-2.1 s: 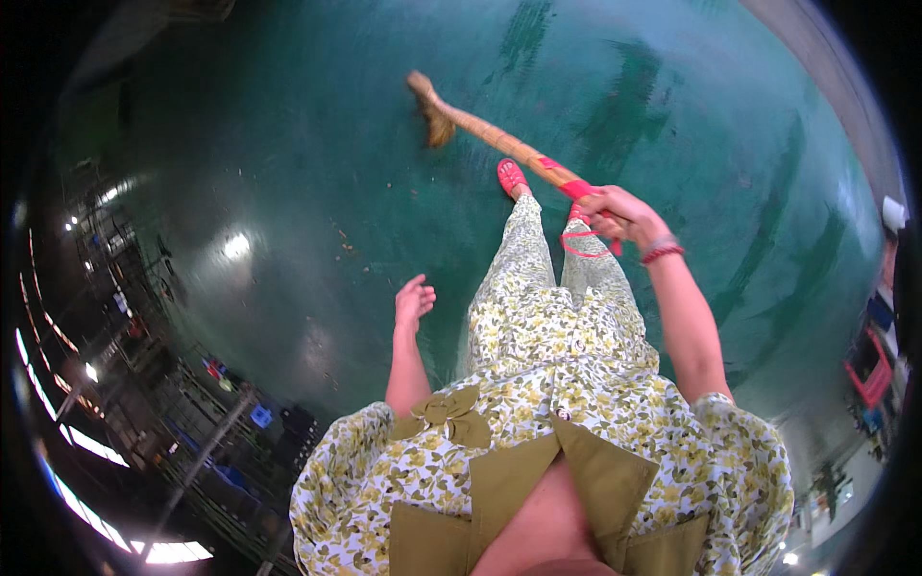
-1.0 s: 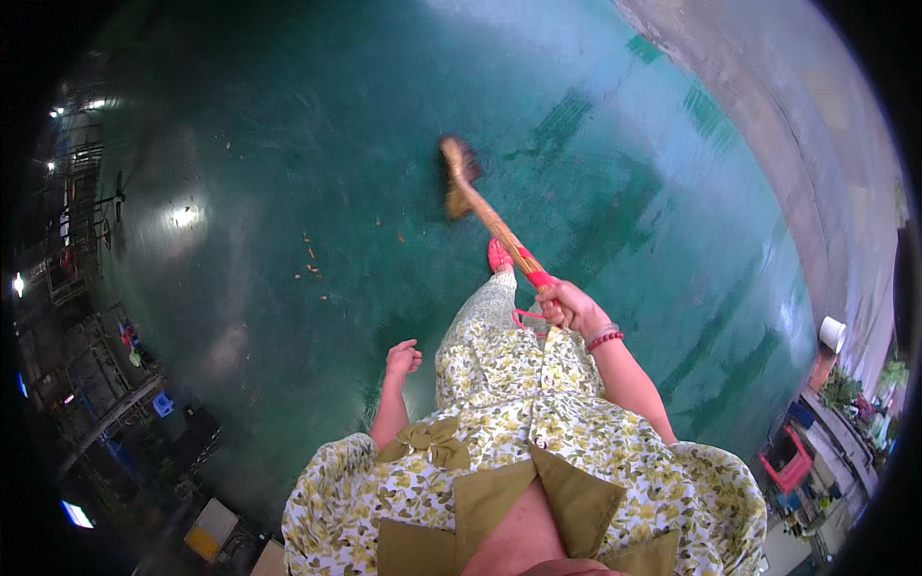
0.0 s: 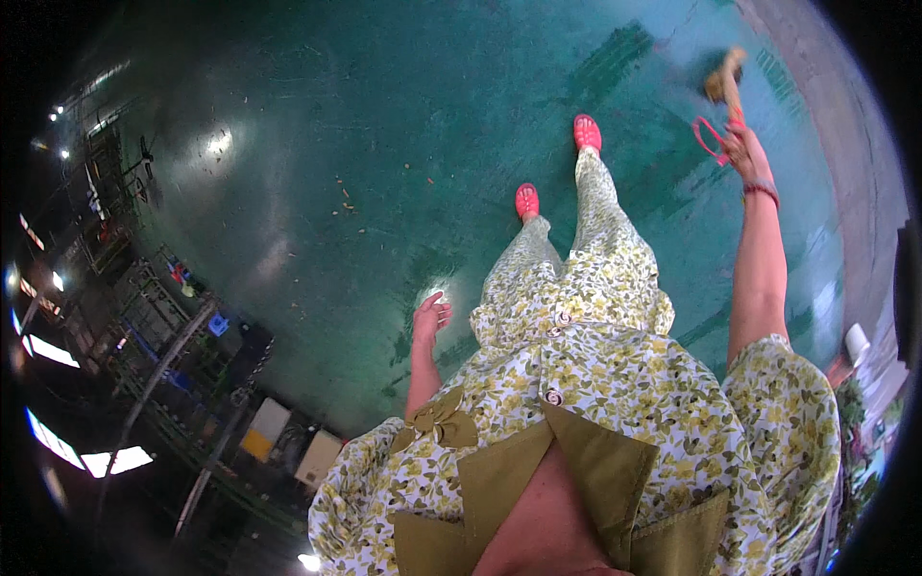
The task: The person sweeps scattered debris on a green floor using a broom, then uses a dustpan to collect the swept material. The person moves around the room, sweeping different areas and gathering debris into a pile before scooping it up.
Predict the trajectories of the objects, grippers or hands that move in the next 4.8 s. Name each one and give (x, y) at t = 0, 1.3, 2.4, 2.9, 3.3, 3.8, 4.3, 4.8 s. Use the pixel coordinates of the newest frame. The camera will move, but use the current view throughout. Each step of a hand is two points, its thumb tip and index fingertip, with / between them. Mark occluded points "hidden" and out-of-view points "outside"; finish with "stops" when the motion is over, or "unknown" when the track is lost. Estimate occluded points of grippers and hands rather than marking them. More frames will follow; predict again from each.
straw broom with red-banded handle: (735, 107) (801, 97) outside hidden hidden outside hidden hidden
left hand: (438, 308)/(440, 294) (433, 243)/(436, 225) (463, 256)/(463, 241) (479, 165)/(476, 148) (493, 224)/(490, 196) (563, 260)/(554, 247) (537, 211)/(531, 197) (387, 171)/(387, 162)
right hand: (730, 123)/(737, 130) (793, 129)/(797, 135) (709, 18)/outside unknown

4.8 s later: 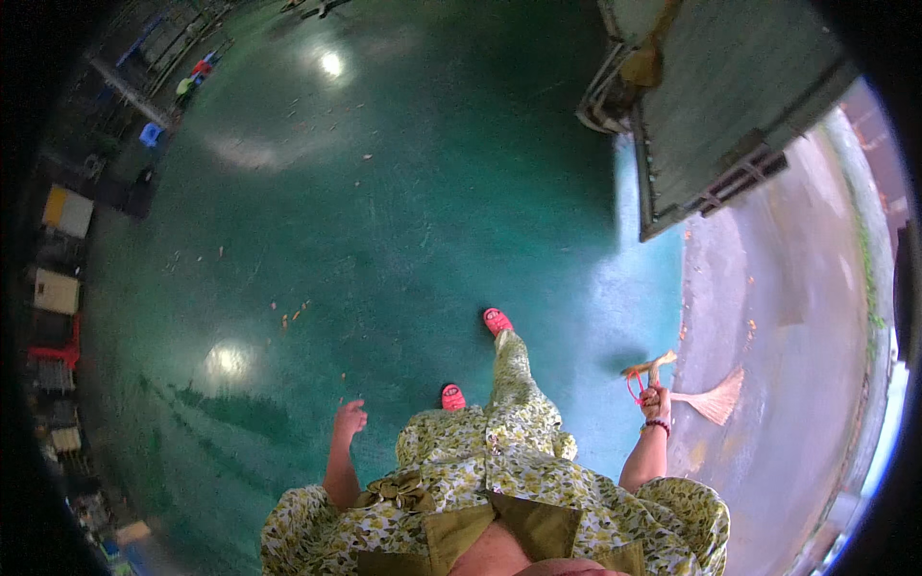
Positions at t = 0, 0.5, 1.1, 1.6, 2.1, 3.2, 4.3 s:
straw broom with red-banded handle: (654, 377) (549, 223) (444, 246) (395, 305) (441, 487) (327, 303) (265, 287)
left hand: (359, 409)/(363, 402) (396, 430)/(394, 420) (470, 468)/(466, 457) (494, 468)/(486, 462) (550, 444)/(544, 439) (526, 429)/(517, 426) (406, 486)/(400, 478)
right hand: (656, 384)/(656, 388) (549, 279)/(552, 276) (488, 293)/(497, 290) (475, 300)/(481, 293) (451, 425)/(457, 421) (377, 258)/(363, 258) (290, 280)/(289, 275)

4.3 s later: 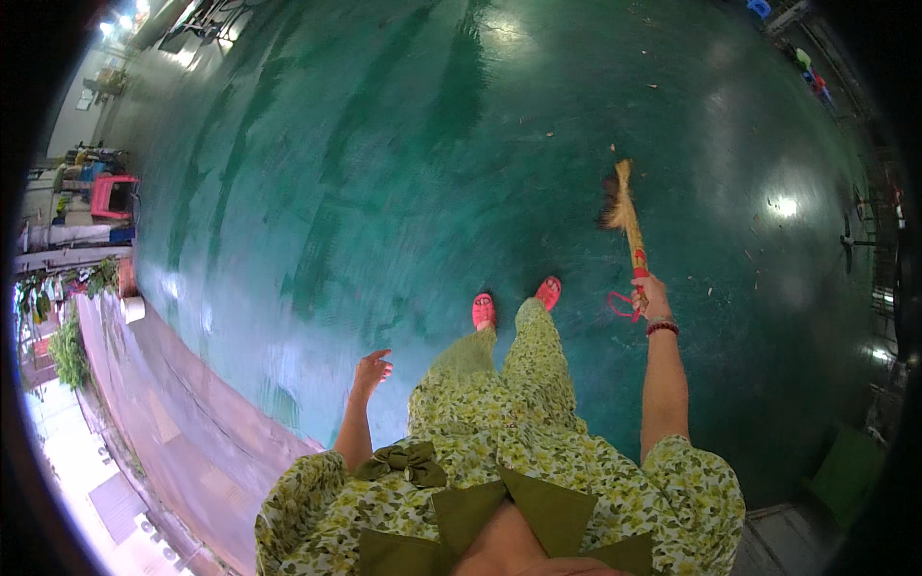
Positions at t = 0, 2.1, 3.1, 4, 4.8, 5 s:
straw broom with red-banded handle: (634, 236) (671, 257) (577, 32) (726, 100) outside (589, 16)
left hand: (381, 364)/(388, 351) (480, 121)/(486, 122) (490, 87)/(493, 89) (700, 82)/(694, 101) (549, 11)/(546, 11) (593, 37)/(584, 33)
right hand: (634, 281)/(639, 276) (650, 308)/(652, 313) (589, 59)/(591, 65) (745, 144)/(745, 147) (716, 107)/(713, 113) (721, 164)/(718, 167)

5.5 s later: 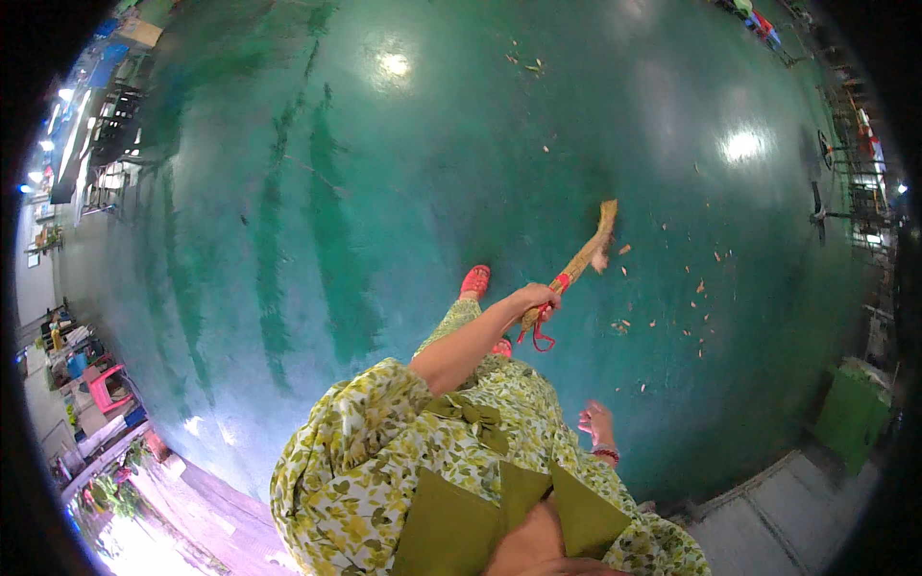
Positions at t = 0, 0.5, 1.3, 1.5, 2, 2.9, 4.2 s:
straw broom with red-banded handle: (579, 264) (418, 160) (592, 165) (628, 180) (469, 92) (543, 57) outside
left hand: (559, 305)/(555, 303) (418, 242)/(410, 225) (575, 217)/(569, 202) (613, 216)/(608, 213) (476, 157)/(465, 149) (538, 97)/(529, 88) outside
right hand: (589, 409)/(587, 401) (597, 402)/(594, 395) (636, 391)/(635, 381) (639, 370)/(636, 360) (680, 263)/(675, 261) (644, 288)/(642, 284) (679, 141)/(674, 145)

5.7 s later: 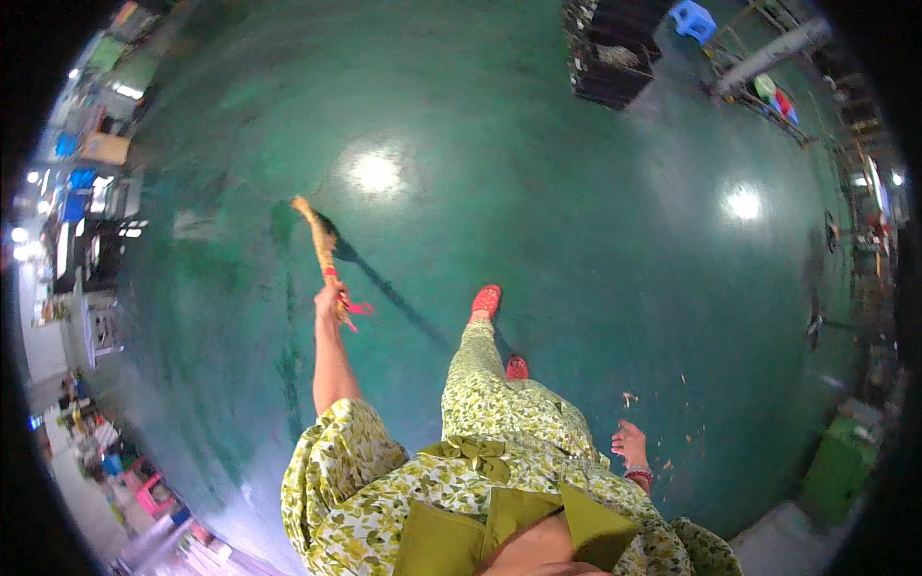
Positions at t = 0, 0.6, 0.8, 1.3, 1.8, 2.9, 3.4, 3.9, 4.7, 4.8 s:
straw broom with red-banded handle: (323, 251) (556, 232) (630, 305) (654, 272) (532, 108) (693, 262) (581, 109) (659, 153) (713, 180) (714, 210)
left hand: (343, 286)/(341, 287) (529, 287)/(525, 271) (596, 345)/(593, 335) (614, 295)/(608, 292) (533, 132)/(532, 136) (669, 258)/(666, 258) (580, 147)/(576, 144) (666, 193)/(653, 184) (697, 207)/(694, 190) (690, 234)/(687, 217)
right hand: (621, 433)/(620, 423) (573, 504)/(574, 495) (563, 508)/(564, 499) (623, 438)/(623, 428) (645, 412)/(642, 404) (646, 396)/(643, 390) (669, 385)/(668, 377) (657, 429)/(654, 422) (717, 396)/(713, 391) (689, 415)/(684, 409)

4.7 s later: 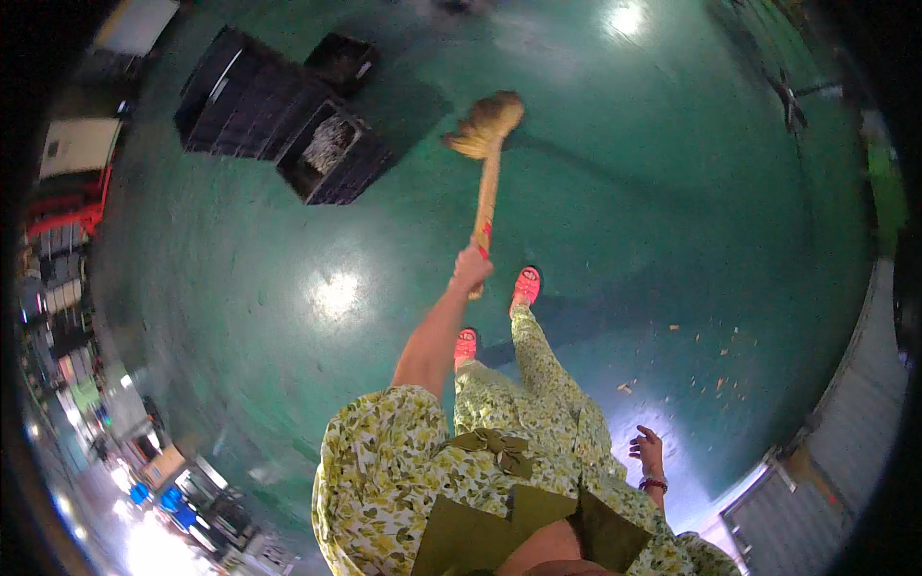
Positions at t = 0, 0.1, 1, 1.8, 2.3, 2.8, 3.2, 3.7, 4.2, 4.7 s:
straw broom with red-banded handle: (487, 196) (514, 238) (403, 196) (558, 179) (629, 348) (607, 142) (647, 101) (739, 315) (770, 222) (777, 246)
left hand: (487, 266)/(474, 242) (494, 319)/(485, 290) (401, 277)/(394, 263) (508, 241)/(508, 223) (596, 353)/(595, 347) (557, 171)/(554, 158) (626, 123)/(622, 115) (714, 310)/(712, 306) (742, 209)/(740, 204) (767, 241)/(762, 237)
right hand: (640, 438)/(638, 427) (606, 475)/(606, 464) (605, 405)/(605, 392) (471, 505)/(476, 497) (438, 463)/(445, 456) (475, 443)/(479, 435) (484, 436)/(487, 428) (491, 399)/(497, 392) (536, 392)/(540, 389) (529, 340)/(526, 341)

